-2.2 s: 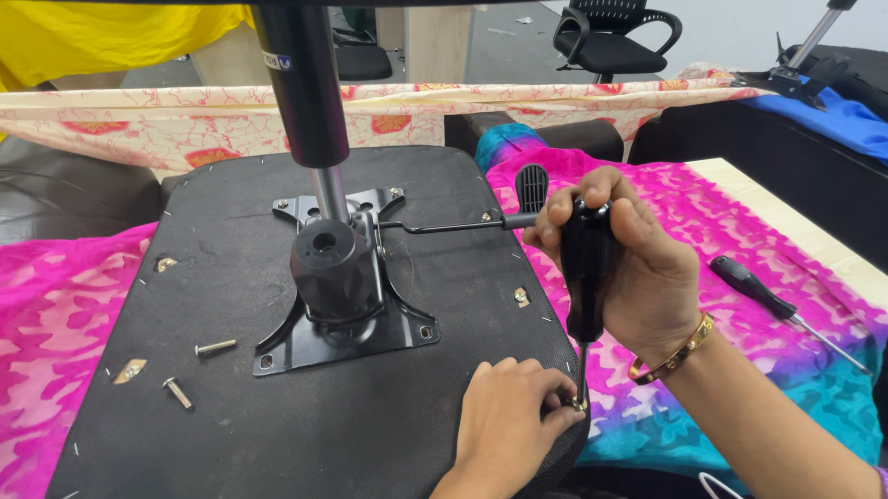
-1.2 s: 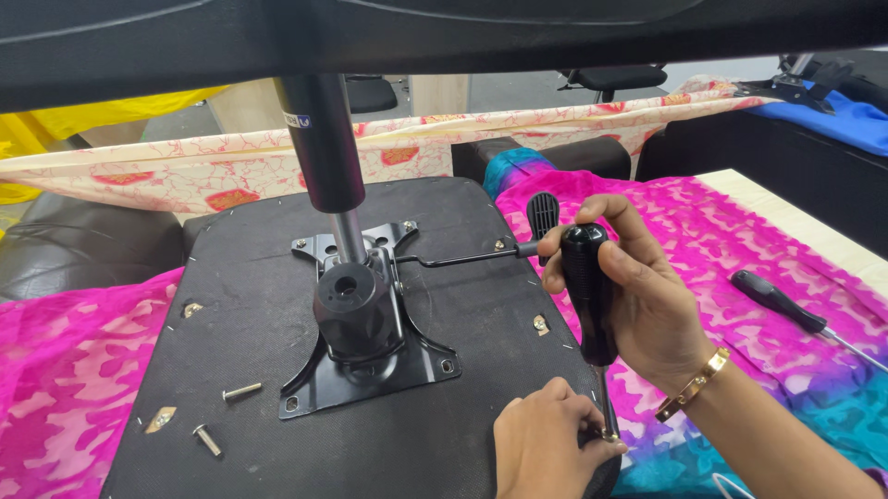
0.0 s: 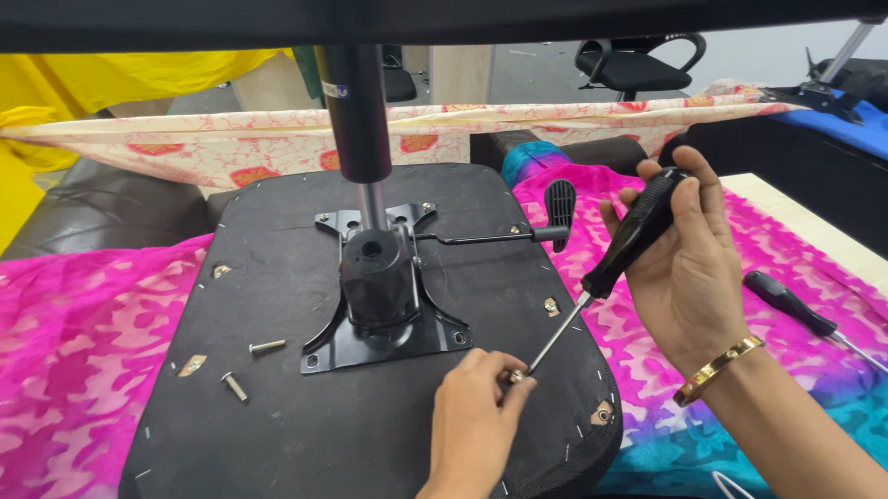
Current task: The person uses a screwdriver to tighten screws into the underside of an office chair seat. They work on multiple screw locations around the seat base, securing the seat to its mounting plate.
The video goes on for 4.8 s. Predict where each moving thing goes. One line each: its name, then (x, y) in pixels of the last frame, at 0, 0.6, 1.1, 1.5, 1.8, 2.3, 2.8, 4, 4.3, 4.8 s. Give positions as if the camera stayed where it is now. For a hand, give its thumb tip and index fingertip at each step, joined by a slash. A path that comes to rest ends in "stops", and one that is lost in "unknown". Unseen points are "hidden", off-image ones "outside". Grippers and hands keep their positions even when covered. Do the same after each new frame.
black-handled screwdriver: (613, 263) (500, 356) (443, 352) (443, 352) (443, 352) (443, 352) (428, 352) outside (45, 480) (49, 480)
short brass screw: (515, 377) (397, 366) stops
left hand: (529, 385)/(519, 367) (372, 371)/(356, 343) (218, 396)/(142, 400) (200, 405)/(144, 450) (210, 397)/(158, 458) (246, 406)/(162, 477) (250, 410)/(188, 418) (277, 497)/(262, 487) (275, 498)/(252, 478) outside/(247, 483)
right hand: (696, 183)/(681, 159) (548, 304)/(559, 271) (558, 330)/(568, 289) (585, 356)/(608, 357) (570, 344)/(599, 359) (561, 289)/(583, 296) (519, 290)/(569, 247) (126, 373)/(139, 282) (110, 378)/(121, 291) (85, 394)/(101, 306)

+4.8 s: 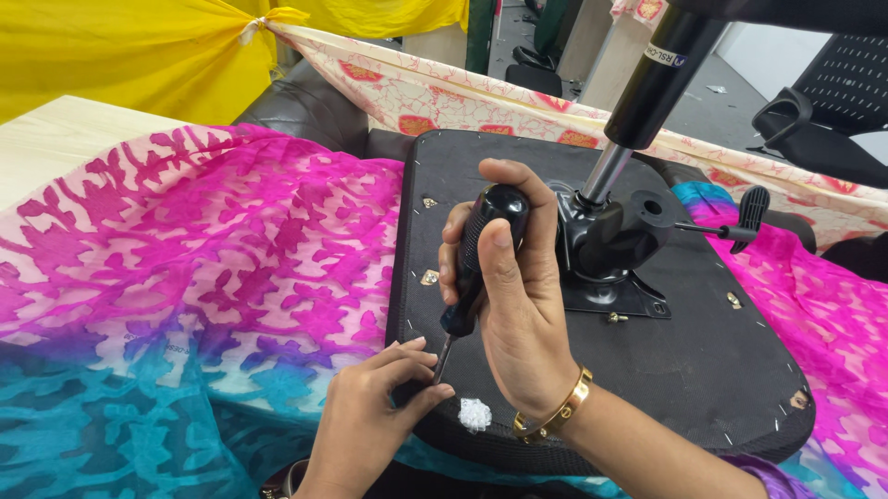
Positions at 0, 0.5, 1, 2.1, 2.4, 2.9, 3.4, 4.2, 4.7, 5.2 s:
black-handled screwdriver: (470, 280) (455, 278) (461, 284) (450, 285) (442, 280) (438, 275) (441, 271) (441, 288) (448, 280) (438, 285)
right hand: (500, 227)/(487, 170) (486, 235)/(464, 186) (495, 252)/(472, 196) (476, 255)/(447, 205) (464, 259)/(439, 207) (464, 235)/(433, 201) (497, 206)/(448, 214) (494, 229)/(433, 234) (498, 215)/(451, 230) (468, 237)/(442, 234)

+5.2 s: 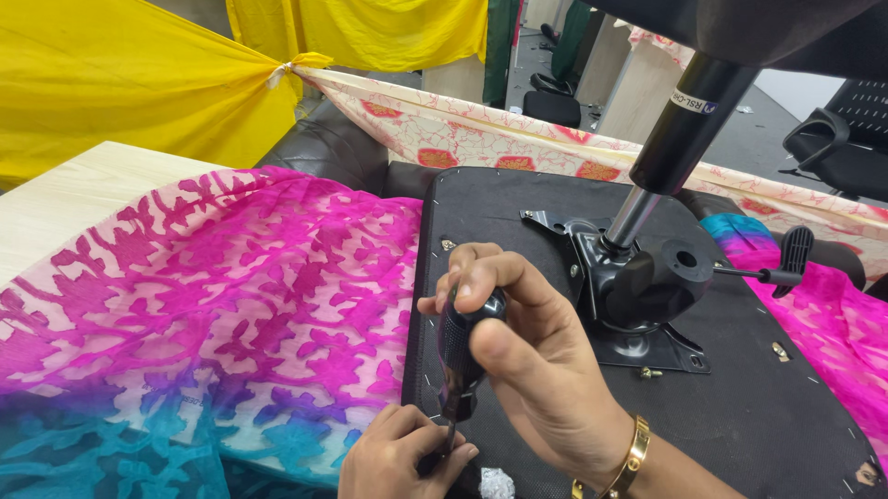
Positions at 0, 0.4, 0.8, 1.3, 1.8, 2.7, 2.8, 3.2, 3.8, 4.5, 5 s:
black-handled screwdriver: (461, 360) (462, 359) (465, 357) (471, 354) (467, 362) (476, 355) (473, 358) (467, 357) (469, 363) (476, 357) (478, 351)
right hand: (494, 322)/(465, 310) (523, 294)/(460, 286) (523, 278)/(461, 276) (535, 280)/(463, 268) (509, 313)/(465, 289) (545, 293)/(476, 260) (509, 309)/(467, 268) (534, 285)/(472, 268) (531, 302)/(472, 268) (518, 302)/(484, 270) (525, 287)/(488, 253)

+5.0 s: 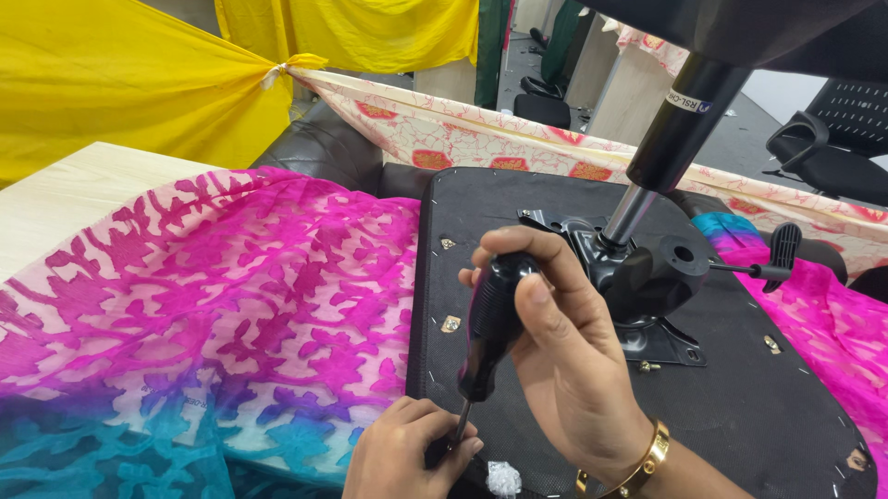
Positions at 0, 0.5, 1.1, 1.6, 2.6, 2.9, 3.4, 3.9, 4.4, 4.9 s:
left hand: (477, 448)/(467, 432) (479, 447)/(468, 431) (479, 450)/(469, 432) (478, 450)/(468, 433) (481, 455)/(470, 433) (480, 460)/(468, 431) (480, 453)/(470, 429) (481, 455)/(470, 429) (486, 454)/(465, 434) (489, 463)/(473, 439)
right hand: (534, 279)/(496, 246) (524, 273)/(490, 250) (541, 266)/(494, 246) (541, 272)/(508, 260) (527, 280)/(525, 256) (527, 288)/(528, 258) (526, 280)/(488, 254) (531, 275)/(495, 266) (527, 278)/(494, 262) (524, 278)/(515, 262)

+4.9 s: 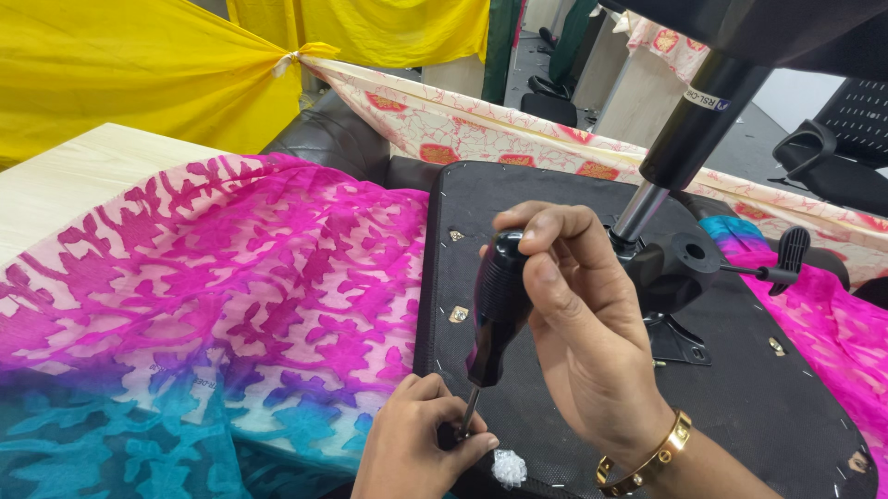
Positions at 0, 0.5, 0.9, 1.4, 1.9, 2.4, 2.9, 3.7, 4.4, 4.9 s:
left hand: (492, 451)/(477, 427) (496, 445)/(479, 420) (499, 443)/(468, 430) (496, 452)/(466, 431) (473, 462)/(479, 445) (476, 468)/(479, 446) (478, 472)/(479, 449) (480, 458)/(481, 446) stops
right hand: (542, 263)/(533, 247) (516, 282)/(523, 231) (566, 252)/(519, 236) (568, 245)/(523, 235) (563, 249)/(530, 239) (557, 265)/(525, 247) (545, 268)/(513, 262) (566, 255)/(523, 238) (533, 271)/(528, 244) (566, 272)/(523, 242)

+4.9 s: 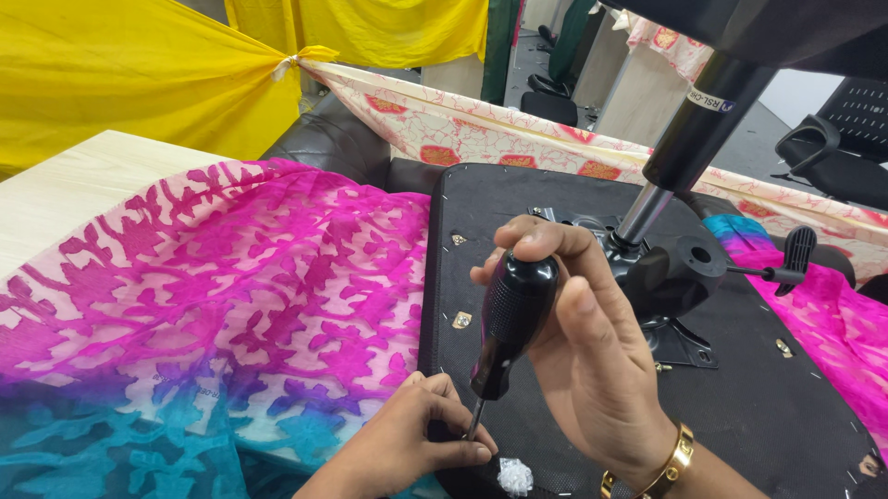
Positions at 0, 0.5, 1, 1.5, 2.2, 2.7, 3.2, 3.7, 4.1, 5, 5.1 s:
left hand: (485, 465)/(490, 452) (485, 463)/(490, 449) (480, 469)/(490, 453) (480, 467)/(486, 450) (479, 471)/(476, 450) (480, 473)/(476, 452) (485, 471)/(474, 451) (480, 438)/(477, 421) (484, 447)/(466, 427) (489, 447)/(462, 426) (491, 452)/(468, 426)
right hand: (570, 282)/(526, 252) (586, 266)/(540, 266) (568, 271)/(541, 268) (575, 265)/(547, 271) (554, 264)/(524, 258) (547, 263)/(509, 272) (528, 281)/(522, 257) (565, 254)/(530, 249) (518, 299)/(535, 258) (593, 246)/(543, 253) (586, 249)/(550, 248)

